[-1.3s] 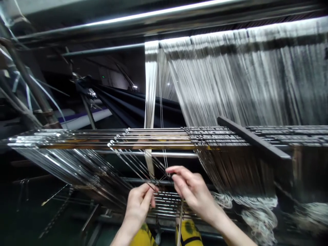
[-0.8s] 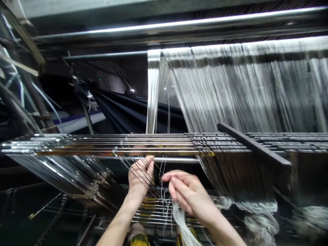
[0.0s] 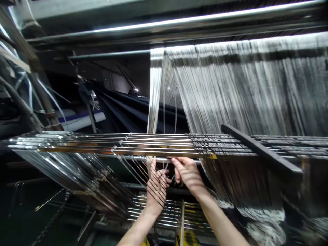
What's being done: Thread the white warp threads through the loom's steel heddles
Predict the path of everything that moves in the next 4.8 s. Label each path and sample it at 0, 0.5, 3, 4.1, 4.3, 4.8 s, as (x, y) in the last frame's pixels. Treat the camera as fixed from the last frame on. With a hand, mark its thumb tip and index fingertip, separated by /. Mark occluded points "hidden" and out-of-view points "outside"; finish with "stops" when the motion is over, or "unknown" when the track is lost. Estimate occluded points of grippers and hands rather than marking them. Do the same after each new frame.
loose white warp threads: (168, 159) (161, 158) (169, 166) (160, 169) stops
left hand: (164, 171)/(155, 156) (163, 175)/(164, 167) (163, 174)/(162, 174) (156, 197)/(155, 198) (156, 197)/(155, 195) (156, 204)/(160, 201)
right hand: (169, 156)/(164, 157) (165, 157)/(164, 166) (178, 158)/(173, 155) (164, 193)/(159, 191) (163, 192)/(159, 191) (165, 197)/(160, 197)

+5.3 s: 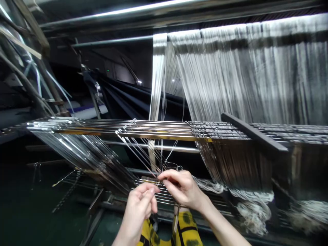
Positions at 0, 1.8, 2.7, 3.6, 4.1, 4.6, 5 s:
flat wooden stick: (176, 217) hidden (176, 207) stops
loose white warp threads: (162, 157) (165, 152) (165, 152) (170, 151) (160, 151) (165, 151) (162, 148)
small bunch of steel heddles: (142, 157) (202, 164) hidden hidden hidden hidden hidden
small bunch of steel heddles: hidden hidden (134, 160) (139, 159) (131, 155) (133, 156) (135, 155)
right hand: (166, 184)/(160, 182) (187, 174)/(188, 170) (177, 161)/(171, 162) unknown

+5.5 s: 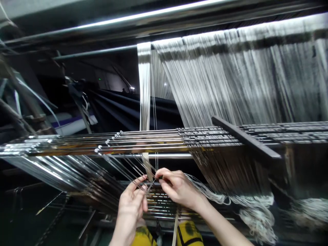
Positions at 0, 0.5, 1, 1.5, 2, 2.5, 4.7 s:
loose white warp threads: (156, 159) (156, 157) (159, 157) (153, 156) (161, 158) (158, 159) (157, 152)
left hand: (152, 185)/(152, 182) (158, 196)/(161, 207) (148, 192)/(153, 187) (139, 188)/(144, 189) (143, 195)/(146, 194) (150, 202)/(155, 209) (143, 154)/(145, 157)
right hand: (162, 179)/(155, 178) (159, 182)/(156, 181) (164, 177)/(160, 177) (156, 181)/(151, 180) (165, 174)/(160, 173) (156, 180)/(154, 183) (152, 151)/(158, 164)

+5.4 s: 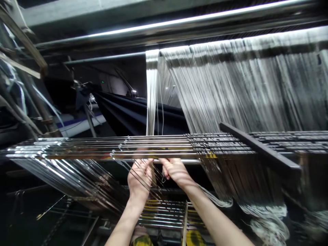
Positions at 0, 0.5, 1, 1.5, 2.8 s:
loose white warp threads: (160, 157) (158, 155) (168, 168) (164, 167) (165, 171)
small bunch of steel heddles: (139, 178) (139, 178) (139, 178) (141, 176) (147, 181)
left hand: (150, 164)/(154, 159) (149, 163)/(152, 159) (170, 179)/(168, 180) (163, 205)/(160, 208) (163, 219)/(165, 216)

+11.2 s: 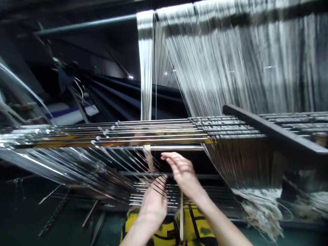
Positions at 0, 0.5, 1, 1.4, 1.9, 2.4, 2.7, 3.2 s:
loose white warp threads: (156, 113) (156, 113) (156, 139) (158, 137) (157, 138) (162, 139) (153, 139) (168, 149)
left hand: (170, 188)/(173, 175) (164, 185)/(166, 174) (146, 152)/(151, 145) (148, 147)/(147, 147) (144, 144)/(145, 153) (147, 148)/(150, 145) (144, 150)/(147, 145) (166, 157)/(166, 159)
right hand: (167, 156)/(158, 154) (172, 154)/(165, 153) unknown

